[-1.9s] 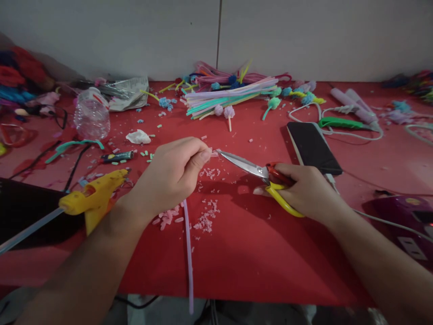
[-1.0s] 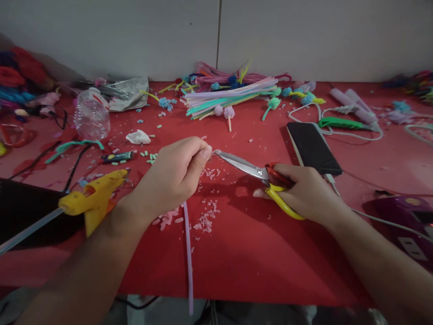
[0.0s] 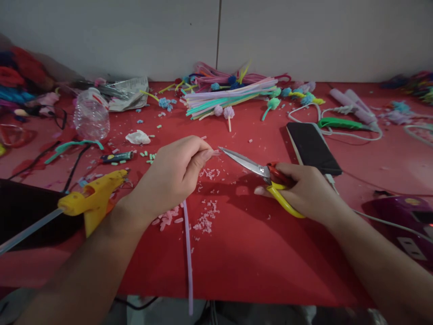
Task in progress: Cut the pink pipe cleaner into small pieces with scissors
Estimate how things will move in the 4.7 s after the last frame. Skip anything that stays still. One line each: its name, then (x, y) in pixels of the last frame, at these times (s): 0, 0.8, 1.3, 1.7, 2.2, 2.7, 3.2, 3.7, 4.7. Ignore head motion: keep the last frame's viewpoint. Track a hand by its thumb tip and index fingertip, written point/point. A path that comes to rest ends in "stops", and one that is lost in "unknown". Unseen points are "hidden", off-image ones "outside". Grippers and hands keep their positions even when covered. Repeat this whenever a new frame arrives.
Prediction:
left hand: (209, 151)/(207, 161) (209, 152)/(206, 161) (205, 148)/(201, 165) stops

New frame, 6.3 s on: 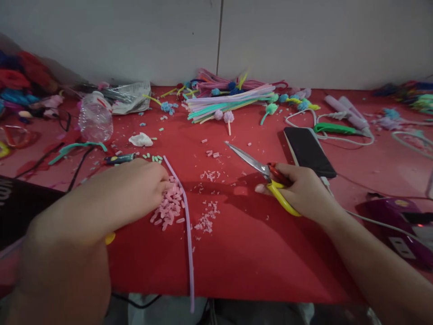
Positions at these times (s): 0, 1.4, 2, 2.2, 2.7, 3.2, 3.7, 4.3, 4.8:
scissors with yellow and red handles: (265, 171) (264, 169) (263, 171) (263, 170) (267, 156) (267, 155) (271, 154) (267, 157) (266, 169)
short pink pipe cleaner piece: (209, 153) (209, 151) (205, 148) (208, 149) (236, 183) (240, 187) (240, 182) (240, 185) (208, 155)
left hand: (162, 183)/(155, 195) (203, 150)/(202, 149) (202, 152)/(204, 149) (205, 153)/(204, 144) (228, 184)/(230, 176) (231, 187)/(235, 177) (234, 184)/(234, 188) (235, 186)/(234, 192) (205, 155)/(204, 165)
right hand: (248, 188)/(284, 187) (249, 184)/(278, 185) (249, 186)/(278, 186) (247, 185)/(276, 186) (237, 188)/(260, 183) (236, 186)/(260, 182) (237, 182)/(263, 181) (238, 189)/(261, 182) (248, 184)/(280, 187)

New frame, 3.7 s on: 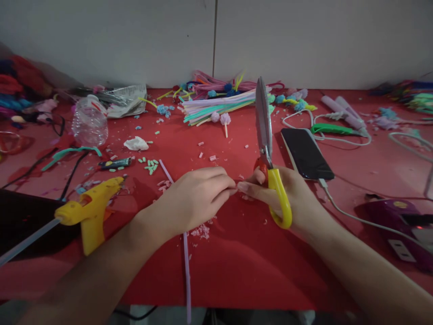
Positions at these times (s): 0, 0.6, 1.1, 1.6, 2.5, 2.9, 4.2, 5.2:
scissors with yellow and red handles: (268, 159) (264, 161) (263, 173) (256, 180) stops
short pink pipe cleaner piece: (237, 188) (237, 190) (204, 161) (206, 161) stops
left hand: (231, 189)/(232, 193) (232, 192)/(232, 197) (201, 161)/(200, 171) (198, 161)/(200, 168) (202, 162)/(202, 167) (202, 161)/(203, 168) (201, 162)/(200, 173) (200, 163)/(200, 172)
right hand: (233, 188)/(261, 185) (235, 195)/(258, 187) (245, 189)/(278, 191) (243, 196)/(280, 192) stops

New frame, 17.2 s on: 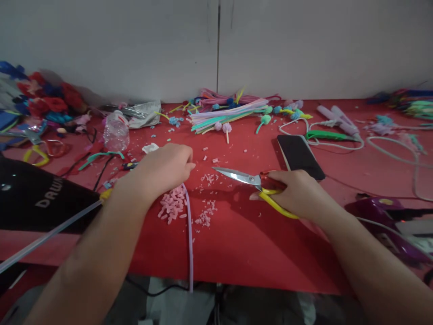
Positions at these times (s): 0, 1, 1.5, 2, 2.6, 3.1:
scissors with yellow and red handles: (256, 181) (258, 162) (252, 163) (256, 160) (254, 167) (251, 180)
short pink pipe cleaner piece: (206, 148) (223, 170) (232, 182) (235, 182) (224, 171) (210, 159)
left hand: (191, 164)/(187, 167) (222, 170)/(220, 170) (228, 184)/(229, 180) (231, 184)/(233, 185) (221, 171)/(221, 176) (204, 160)/(206, 164)
right hand: (249, 192)/(277, 192) (238, 179)/(258, 182) (231, 186)/(251, 183) (233, 183)/(254, 181) (236, 183)/(261, 184) (239, 195)/(271, 193)

